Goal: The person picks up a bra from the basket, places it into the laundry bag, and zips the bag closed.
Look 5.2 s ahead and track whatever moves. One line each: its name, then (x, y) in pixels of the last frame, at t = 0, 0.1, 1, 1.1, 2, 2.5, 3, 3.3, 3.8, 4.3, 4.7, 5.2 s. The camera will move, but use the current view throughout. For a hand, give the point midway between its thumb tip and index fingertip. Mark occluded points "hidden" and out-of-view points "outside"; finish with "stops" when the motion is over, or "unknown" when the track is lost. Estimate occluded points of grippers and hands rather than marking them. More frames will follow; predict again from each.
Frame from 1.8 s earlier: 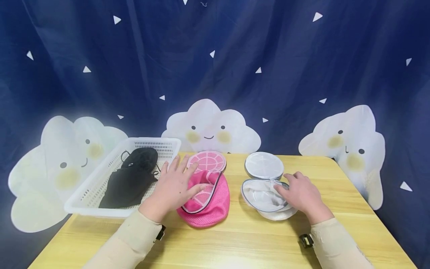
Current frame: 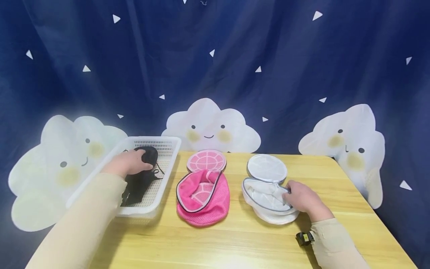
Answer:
black bra: (138, 186) (138, 186) (138, 189) (139, 190) (143, 193) (144, 188) (145, 179) (147, 170) (155, 152) (194, 147) (228, 154) (256, 170)
left hand: (145, 159) (143, 164) (133, 172) (131, 171) (139, 187) (139, 177) (141, 164) (141, 155) (147, 136) (185, 134) (219, 144) (246, 162)
right hand: (285, 195) (285, 195) (284, 195) (284, 195) (284, 195) (283, 193) (284, 179) (284, 175) (282, 176) stops

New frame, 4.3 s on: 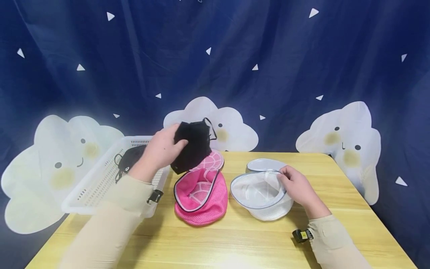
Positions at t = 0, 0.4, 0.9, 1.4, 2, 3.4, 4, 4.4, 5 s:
black bra: (191, 146) (226, 153) (254, 169) (269, 183) (273, 189) (269, 185) (262, 189) stops
white mesh laundry bag: (263, 194) (262, 194) (264, 198) (267, 201) (270, 202) (270, 200) (268, 197) (267, 194) (267, 198)
left hand: (183, 133) (217, 143) (244, 160) (259, 176) (266, 185) (261, 179) (246, 173) (247, 166) (251, 166)
right hand: (279, 175) (279, 176) (278, 176) (280, 176) (279, 174) (284, 168) (285, 167) (288, 166) (285, 169)

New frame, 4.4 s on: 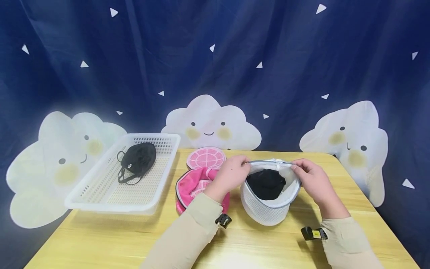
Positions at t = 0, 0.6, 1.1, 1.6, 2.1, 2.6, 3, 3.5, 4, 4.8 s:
white mesh laundry bag: (269, 194) (269, 198) (270, 200) (269, 200) (268, 200) (269, 202) stops
left hand: (250, 166) (254, 166) (256, 162) (256, 164) (252, 160) (256, 161) (256, 164) (257, 166) stops
right hand: (291, 166) (288, 170) (286, 171) (285, 165) (285, 165) (287, 164) (285, 166) (285, 169) (288, 173) (286, 175)

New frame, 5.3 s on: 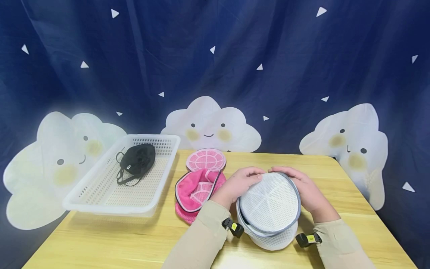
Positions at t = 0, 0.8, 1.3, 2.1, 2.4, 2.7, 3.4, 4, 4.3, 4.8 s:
white mesh laundry bag: (269, 209) (270, 213) (271, 213) (273, 203) (274, 204) (272, 209) (270, 213) (267, 206) (265, 196) (271, 202)
left hand: (264, 176) (267, 178) (266, 179) (259, 171) (266, 173) (267, 178) (267, 180) (259, 173) (253, 167) (263, 170)
right hand: (278, 174) (274, 185) (279, 180) (289, 169) (286, 170) (281, 173) (277, 177) (280, 174) (284, 172) (286, 170)

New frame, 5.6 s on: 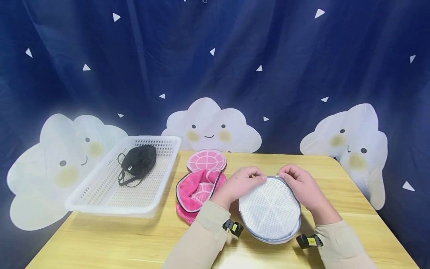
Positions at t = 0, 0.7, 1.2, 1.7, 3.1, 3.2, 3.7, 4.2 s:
left hand: (266, 181) (268, 185) (262, 177) (260, 174) (272, 185) (271, 186) (268, 185) (264, 183)

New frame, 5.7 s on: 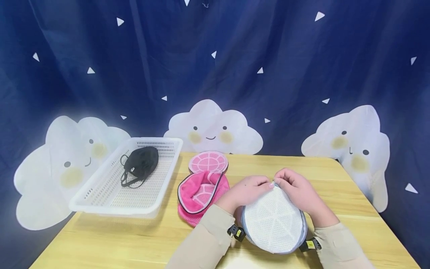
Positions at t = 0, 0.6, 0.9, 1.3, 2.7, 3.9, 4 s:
white mesh laundry bag: (273, 218) (270, 219) (267, 216) (266, 212) (270, 220) (271, 211) (272, 212)
left hand: (271, 189) (269, 189) (267, 187) (264, 183) (270, 191) (269, 178) (270, 180)

